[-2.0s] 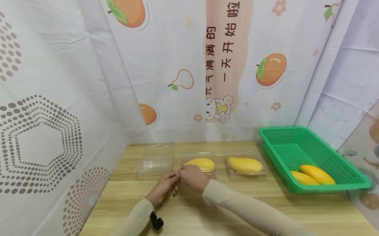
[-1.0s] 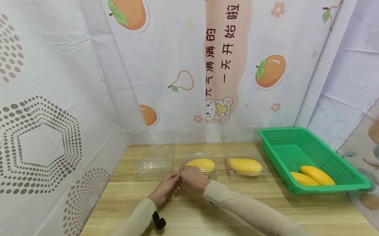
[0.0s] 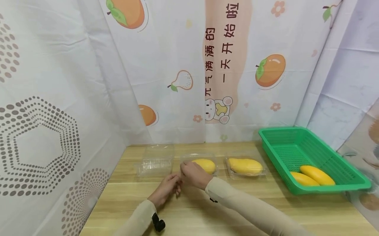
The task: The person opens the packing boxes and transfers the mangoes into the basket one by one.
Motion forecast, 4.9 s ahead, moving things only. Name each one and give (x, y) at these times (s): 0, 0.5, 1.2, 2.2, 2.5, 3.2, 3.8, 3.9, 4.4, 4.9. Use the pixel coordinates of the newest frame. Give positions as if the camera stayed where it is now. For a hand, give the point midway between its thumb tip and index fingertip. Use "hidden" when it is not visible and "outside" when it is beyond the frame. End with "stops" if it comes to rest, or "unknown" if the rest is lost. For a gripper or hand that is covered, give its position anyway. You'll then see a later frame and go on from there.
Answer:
clear plastic clamshell box: (199, 166) (199, 166) (198, 165) (198, 166) (198, 166) (199, 163) (199, 160) stops
right hand: (181, 175) (181, 177) (189, 173) (206, 172) (204, 160) (212, 143) (215, 147) (214, 147) stops

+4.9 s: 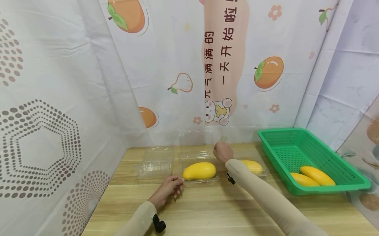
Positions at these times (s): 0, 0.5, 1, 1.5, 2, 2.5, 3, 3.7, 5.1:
right hand: (214, 152) (215, 156) (214, 157) (210, 154) (202, 164) (202, 172) (203, 175) (202, 175) (203, 167)

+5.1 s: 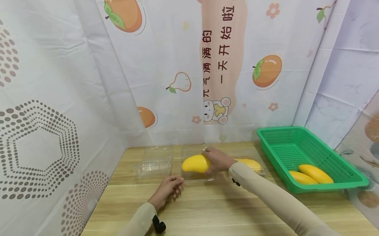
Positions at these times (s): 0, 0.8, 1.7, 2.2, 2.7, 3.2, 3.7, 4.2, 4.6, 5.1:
yellow mango: (197, 164) (202, 159) (209, 155) (213, 152) (215, 150) (220, 146) (224, 145) (229, 144) (234, 143) (241, 143)
right hand: (202, 166) (207, 162) (215, 159) (219, 156) (221, 153) (226, 151) (230, 150) (235, 149) (240, 149) (247, 148)

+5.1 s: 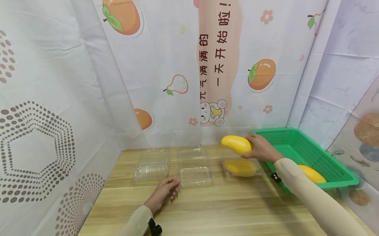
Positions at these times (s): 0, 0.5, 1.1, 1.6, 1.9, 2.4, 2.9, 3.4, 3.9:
yellow mango: (237, 145) (244, 144) (254, 143) (260, 145) (265, 146) (271, 145) (278, 147) (282, 153) (288, 158)
right hand: (243, 150) (250, 149) (260, 148) (265, 149) (270, 151) (276, 152) (283, 157) (290, 164) (295, 168)

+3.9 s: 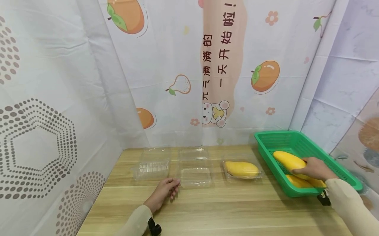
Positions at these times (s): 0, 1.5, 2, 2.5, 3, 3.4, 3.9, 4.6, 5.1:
left hand: (178, 185) (177, 185) (177, 184) (177, 184) (178, 184) (178, 183) (178, 183) (188, 189) (204, 191)
right hand: (297, 172) (295, 165) (284, 163) (273, 163) (264, 164) (256, 165) (247, 168) (240, 172) (232, 174)

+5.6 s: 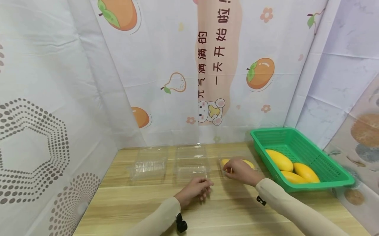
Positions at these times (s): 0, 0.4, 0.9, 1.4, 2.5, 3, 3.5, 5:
clear plastic clamshell box: (238, 165) (238, 165) (238, 165) (237, 165) (237, 165) (237, 164) (236, 164) (232, 160)
left hand: (212, 186) (218, 187) (222, 185) (224, 184) (226, 179) stops
right hand: (224, 174) (224, 177) (225, 178) (226, 176) (226, 175) (225, 175) (224, 171) (222, 148)

